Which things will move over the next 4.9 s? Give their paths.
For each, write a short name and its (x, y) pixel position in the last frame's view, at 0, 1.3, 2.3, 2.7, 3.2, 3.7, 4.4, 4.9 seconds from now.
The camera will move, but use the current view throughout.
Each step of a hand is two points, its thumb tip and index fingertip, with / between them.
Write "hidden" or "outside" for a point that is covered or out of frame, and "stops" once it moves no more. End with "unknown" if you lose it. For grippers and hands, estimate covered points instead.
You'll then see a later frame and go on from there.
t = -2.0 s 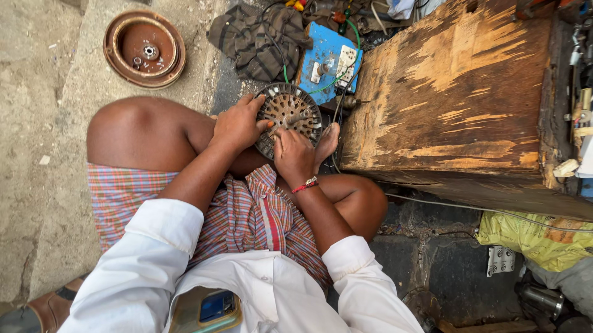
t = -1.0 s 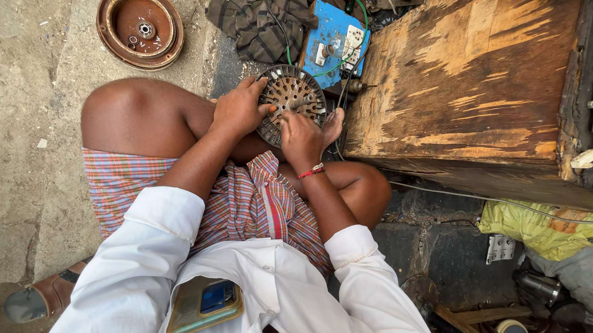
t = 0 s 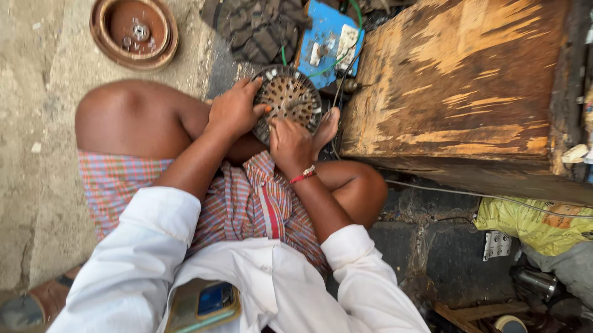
rusty slotted stator disc with shaft: (286, 98) (287, 98) (289, 98) (290, 98) (291, 97) (291, 97) (290, 101) (273, 100)
left hand: (269, 109)/(260, 77) (269, 104)/(262, 77) (269, 99)/(263, 81) (273, 97)/(268, 78) (271, 99)/(266, 79) (274, 98)/(268, 78) (271, 96)/(266, 74) (250, 93)/(242, 69)
right hand: (274, 126)/(272, 120) (272, 122)/(273, 117) (272, 113)/(275, 109) (274, 112)/(277, 107) (271, 113)/(274, 108) (277, 107)/(280, 104) (328, 109)/(324, 107) (322, 103)/(318, 99)

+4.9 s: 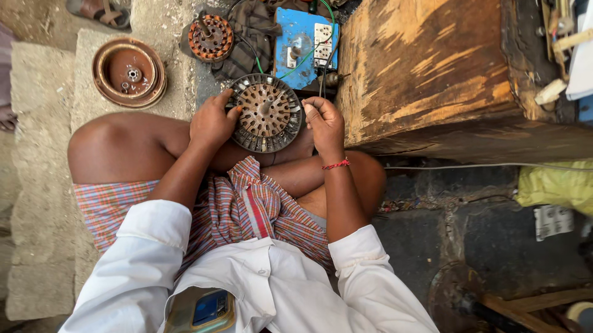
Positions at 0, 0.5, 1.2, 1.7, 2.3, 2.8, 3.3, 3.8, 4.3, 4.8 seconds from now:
rusty slotted stator disc with shaft: (263, 110) (258, 107) (263, 111) (263, 131) (240, 136) (247, 136) (259, 142) (251, 130) (251, 129) (240, 120)
left hand: (240, 108)/(229, 88) (260, 111)/(251, 90) (258, 125)/(257, 106) (223, 128)/(248, 117) (229, 135)/(245, 127) (238, 136)/(251, 131) (249, 140)/(261, 136) (242, 131)/(255, 127) (239, 132)/(254, 127) (230, 122)/(244, 116)
right hand: (306, 103)/(303, 100) (297, 104)/(294, 99) (323, 104)/(320, 101) (323, 110)/(320, 108) (243, 141)/(243, 138) (219, 135)/(218, 128) (239, 140)/(236, 137) (236, 150)/(231, 143) stops

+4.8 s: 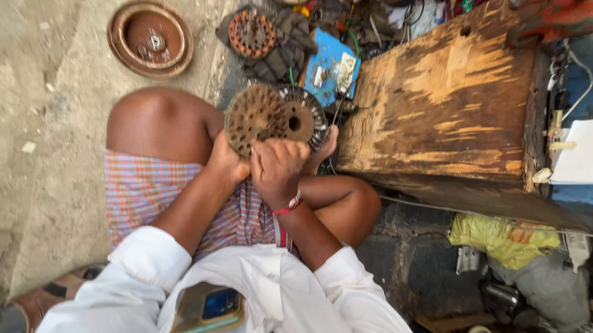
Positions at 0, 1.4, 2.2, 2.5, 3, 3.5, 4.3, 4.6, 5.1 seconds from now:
rusty slotted stator disc with shaft: (257, 120) (250, 124) (253, 111) (252, 107) (251, 108) (253, 111) (259, 117) (260, 118) (255, 115)
left hand: (246, 118)/(261, 117) (237, 122)/(253, 118) (242, 104)/(259, 105) (239, 100)/(257, 100) (235, 102)/(254, 101) (238, 106)/(256, 102) (249, 115)/(264, 116) (248, 114)/(264, 114) (244, 111)/(261, 111)
right hand: (255, 150)/(256, 144) (257, 148)/(259, 145) (263, 135)/(264, 128) (258, 131)/(259, 126) (261, 131)/(263, 128) (257, 138)/(260, 135) (257, 140)/(255, 130) (257, 140)/(256, 129) (251, 142)/(251, 131)

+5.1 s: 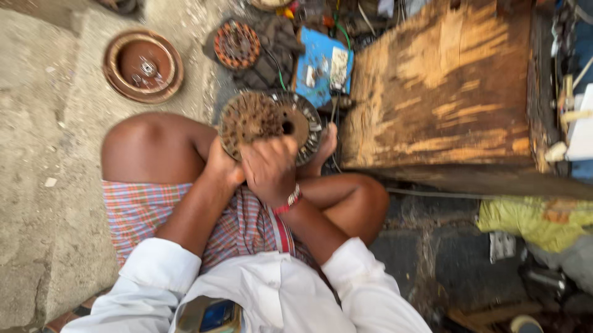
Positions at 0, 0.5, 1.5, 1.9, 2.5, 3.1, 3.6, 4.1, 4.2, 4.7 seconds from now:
rusty slotted stator disc with shaft: (251, 125) (257, 125) (251, 128) (248, 126) (253, 120) (246, 129) (242, 138) stops
left hand: (240, 122)/(256, 119) (243, 127)/(255, 126) (236, 128)/(250, 129) (236, 132)/(249, 131) (236, 124)/(258, 120) (228, 130)/(251, 127) (223, 139)/(245, 135) (217, 133)/(241, 128) stops
right hand: (245, 154)/(243, 142) (247, 143)/(248, 137) (246, 146)/(248, 143) (240, 153)/(241, 150) (251, 150)/(253, 146) (250, 153)/(252, 152) (249, 156)/(251, 151) (252, 157)/(256, 158) (248, 160)/(251, 157) (253, 158)/(256, 159)

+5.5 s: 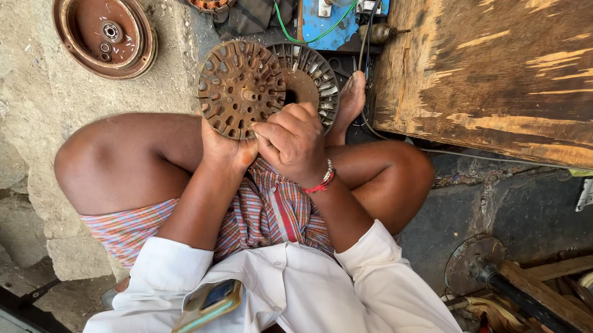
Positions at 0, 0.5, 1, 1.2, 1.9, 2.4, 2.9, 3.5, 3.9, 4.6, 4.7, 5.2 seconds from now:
rusty slotted stator disc with shaft: (241, 90) (244, 87) (231, 81) (228, 79) (236, 83) (240, 82) (237, 79) (226, 75) (235, 81) (229, 79) stops
left hand: (214, 92)/(241, 79) (214, 90)/(242, 78) (203, 85)/(235, 67) (202, 82)/(237, 65) (211, 83)/(236, 70) (213, 85)/(237, 74) (211, 82)/(235, 69) (201, 78)/(229, 61) (208, 82)/(233, 69) (202, 81)/(228, 67) stops
right hand: (258, 131)/(257, 126) (264, 122)/(265, 119) (256, 134)/(254, 130) (256, 131)/(253, 130) (259, 126)/(258, 122) (266, 118)/(265, 116) (266, 120)/(264, 118) (264, 120)/(262, 116) (267, 119)/(263, 115) (258, 128)/(256, 124) (258, 127)/(257, 125) (258, 118)/(257, 117)

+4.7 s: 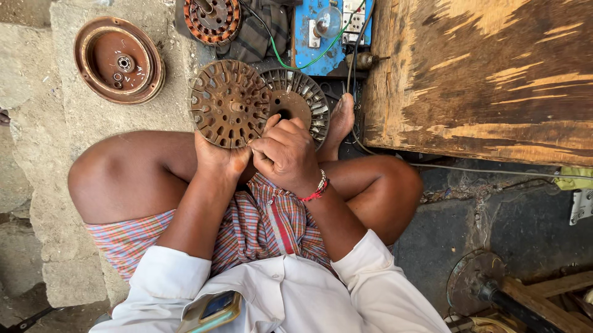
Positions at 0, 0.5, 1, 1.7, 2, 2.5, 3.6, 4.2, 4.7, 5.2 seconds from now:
rusty slotted stator disc with shaft: (230, 104) (230, 102) (234, 104) (230, 103) (235, 104) (238, 104) stops
left hand: (205, 107)/(229, 94) (204, 106)/(230, 93) (211, 108)/(233, 98) (209, 109)/(231, 98) (212, 109)/(232, 99) (216, 108)/(234, 99) (223, 111)/(238, 106) (220, 112)/(237, 104) (225, 111)/(241, 105) (219, 110)/(239, 103)
right hand: (256, 146)/(255, 144) (256, 138)/(255, 137) (250, 147)/(251, 145) (249, 149)/(248, 146) (252, 145)/(252, 143) (250, 142)/(252, 143) (245, 152)/(240, 144) (242, 152)/(241, 147) (245, 147)/(242, 140) (242, 153)/(240, 151)

